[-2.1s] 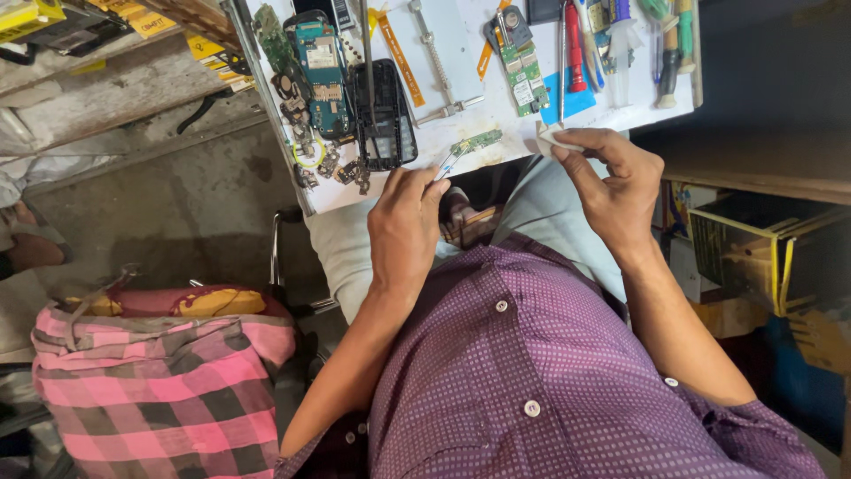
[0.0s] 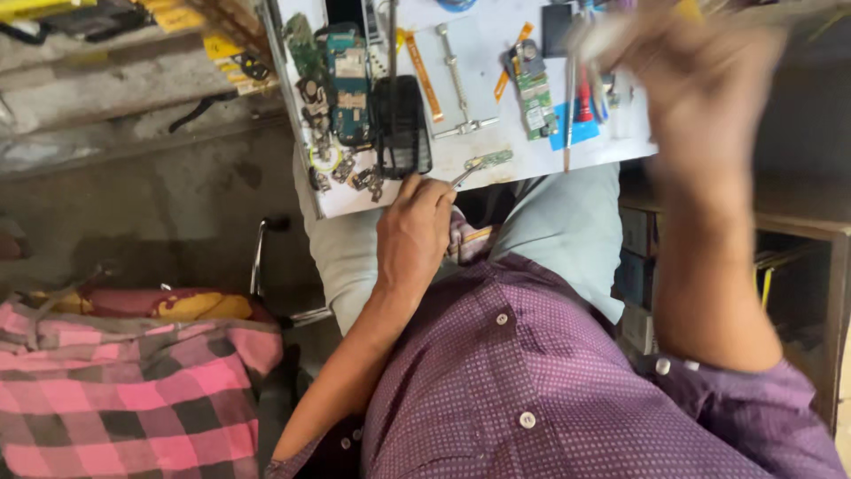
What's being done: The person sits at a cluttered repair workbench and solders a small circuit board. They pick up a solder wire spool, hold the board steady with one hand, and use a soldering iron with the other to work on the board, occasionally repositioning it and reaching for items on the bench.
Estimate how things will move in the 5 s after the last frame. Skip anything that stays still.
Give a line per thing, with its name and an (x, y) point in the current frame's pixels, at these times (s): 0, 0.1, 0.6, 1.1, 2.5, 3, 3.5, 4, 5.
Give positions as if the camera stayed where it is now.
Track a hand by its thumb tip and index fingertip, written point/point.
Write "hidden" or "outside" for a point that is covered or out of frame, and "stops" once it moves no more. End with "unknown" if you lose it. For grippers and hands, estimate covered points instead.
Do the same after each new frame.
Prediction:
metal tweezers: (461, 178) (447, 168) (463, 206) (460, 197) (480, 176) (479, 181) (483, 187) stops
small narrow green circuit board: (489, 160) (472, 153) (478, 192) (486, 181) (505, 160) (505, 164) (510, 171) stops
small white cloth: (597, 40) (519, 131) (497, 187) (521, 181) (502, 172) (500, 170) (500, 180) (532, 172) (506, 177)
left hand: (446, 191)/(448, 188) (435, 188)/(435, 185) (453, 220)/(451, 218) (450, 212)/(447, 211) (466, 192)/(463, 191) (467, 196)/(465, 196) (471, 201)/(469, 201) stops
right hand: (596, 13)/outside (497, 118)/(495, 98) (508, 201)/(483, 185) (537, 189)/(520, 185) (523, 187)/(506, 170) (522, 189)/(505, 172) (527, 194)/(509, 179) (551, 181)/(553, 167) (535, 198)/(517, 178)

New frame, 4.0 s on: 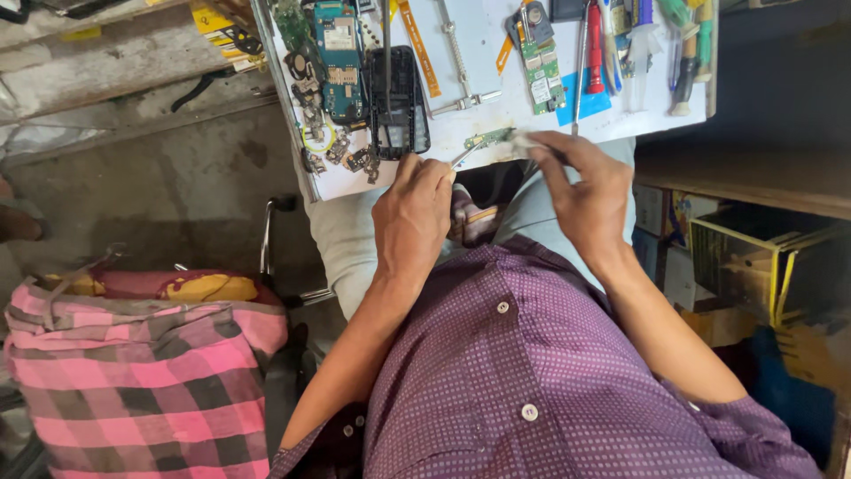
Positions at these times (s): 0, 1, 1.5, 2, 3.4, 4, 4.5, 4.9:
small white cloth: (524, 141) (496, 147) (554, 143) hidden (663, 22) stops
white and blue toothbrush: (610, 44) (610, 44) (610, 44) hidden hidden (543, 155) (532, 169) (529, 172)
right hand: (536, 150)/(539, 133) (519, 170)/(496, 147) (582, 137)/(580, 128) outside outside (533, 179)/(516, 148) stops

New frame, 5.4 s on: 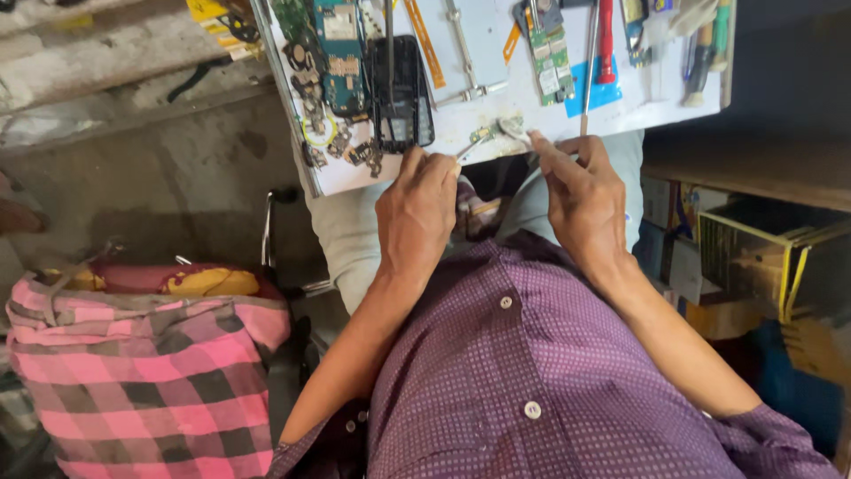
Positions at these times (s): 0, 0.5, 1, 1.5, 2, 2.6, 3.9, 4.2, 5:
metal tweezers: (465, 150) (466, 150) (468, 149) (468, 149) (469, 149) (467, 150) (455, 165) (451, 158) (448, 160)
white and blue toothbrush: (548, 149) (546, 163) (556, 150) (553, 159) (569, 168) (579, 125) outside outside outside
left hand: (452, 170)/(450, 166) (451, 169)/(449, 168) (452, 169)/(450, 168) (451, 170)/(449, 169) (452, 170)/(450, 169) (453, 170)/(450, 169) (464, 182)/(454, 175) (464, 181)/(450, 170) (467, 191)/(458, 161)
right hand: (543, 179)/(527, 143) (548, 177)/(529, 143) (557, 176)/(537, 140) (551, 178)/(531, 144) (560, 174)/(538, 146) (571, 140)/(533, 124) (653, 31)/(642, 5) (651, 14)/outside (635, 55)/(633, 24)

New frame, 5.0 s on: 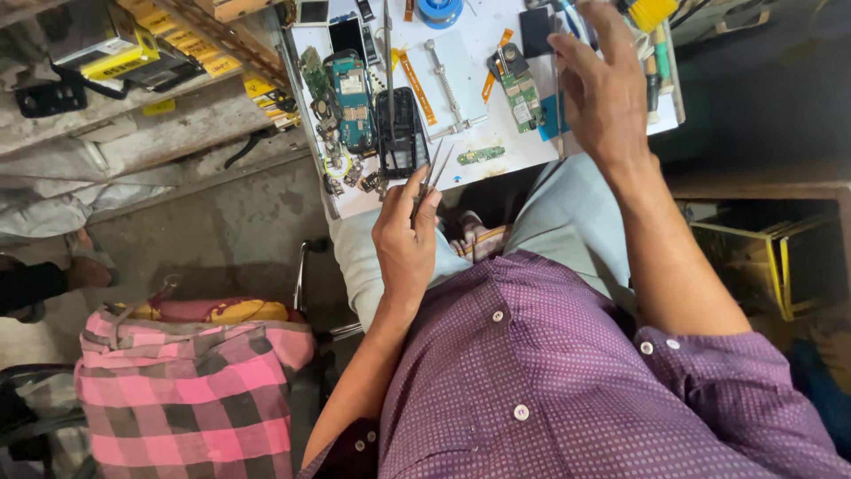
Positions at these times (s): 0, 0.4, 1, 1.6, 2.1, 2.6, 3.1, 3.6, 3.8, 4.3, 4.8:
metal tweezers: (429, 178) (434, 203) (417, 131) (416, 67) (418, 82) stops
white and blue toothbrush: (572, 21) (556, 48) stops
white sliding work tray: (475, 87) (475, 87) (475, 87) (475, 87) (475, 87) (475, 87) (475, 87) (470, 70) (473, 82) stops
left hand: (435, 195)/(424, 169) (444, 218)/(433, 202) (432, 143)/(418, 135) (441, 57)/(418, 54) unknown
right hand: (569, 67)/(556, 39) (531, 174)/(518, 156) (470, 230)/(457, 217) (460, 203)/(449, 190) (451, 164)/(440, 152) (455, 158)/(449, 147) (496, 128)/(466, 156) (493, 116)/(471, 136) (491, 127)/(472, 146) (484, 121)/(461, 145) (496, 130)/(472, 156)

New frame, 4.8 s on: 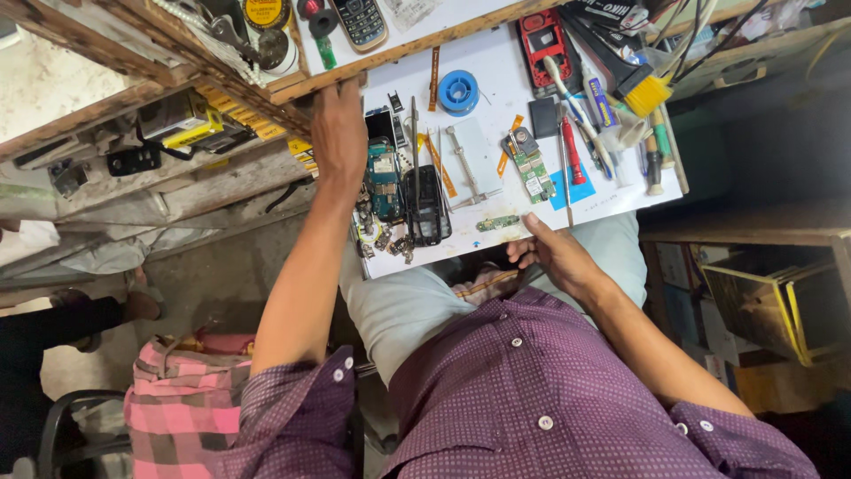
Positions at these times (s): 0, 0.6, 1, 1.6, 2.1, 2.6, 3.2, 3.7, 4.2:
copper wire spool: hidden (382, 153) (430, 206) (418, 228) (466, 291) (453, 278) (458, 267) (475, 279) (474, 272)
left hand: (359, 64)/(363, 39) (392, 168)/(358, 140) (431, 223)/(411, 206) (432, 245)/(393, 201) (498, 286)/(486, 288) (479, 263)/(473, 255) (482, 252)/(479, 249) (494, 269)/(489, 265) (493, 263)/(489, 257)
right hand: (517, 198)/(491, 224) (534, 256)/(518, 237) (469, 231)/(464, 198) (490, 251)/(480, 239) (482, 242)/(477, 236) (496, 253)/(490, 240) (499, 248)/(495, 237) (507, 261)/(506, 255) (519, 262)/(514, 241)

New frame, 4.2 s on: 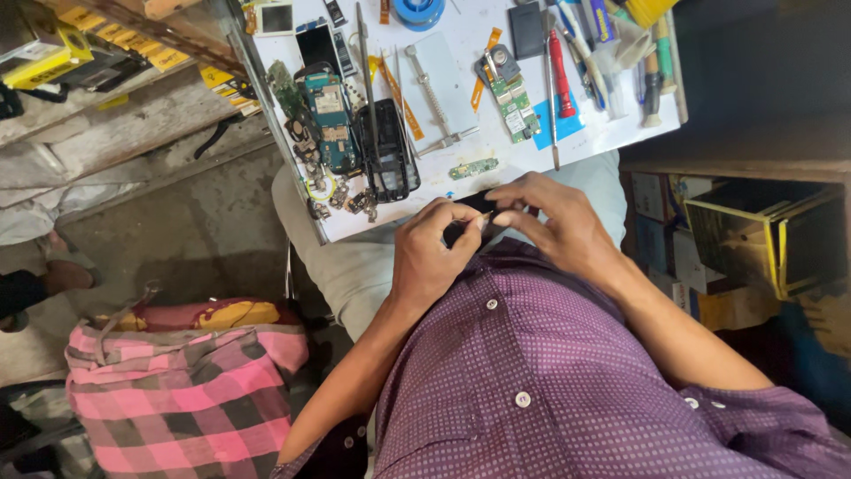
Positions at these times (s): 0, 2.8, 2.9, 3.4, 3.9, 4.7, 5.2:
copper wire spool: (455, 234) (433, 228) (436, 226) (483, 232) (434, 223) (430, 235) (431, 231)
yellow soldering iron: hidden hidden outside (487, 157) (429, 160) (431, 182) (435, 179)
small tube with purple label: (600, 20) (600, 20) (600, 20) (600, 20) (600, 20) (600, 20) (663, 13)
left hand: (476, 222)/(470, 216) (469, 221)/(467, 220) (475, 222)/(477, 220) (517, 214)/(522, 207) (462, 207)/(462, 198) (466, 225)/(464, 217) (467, 222)/(465, 215)

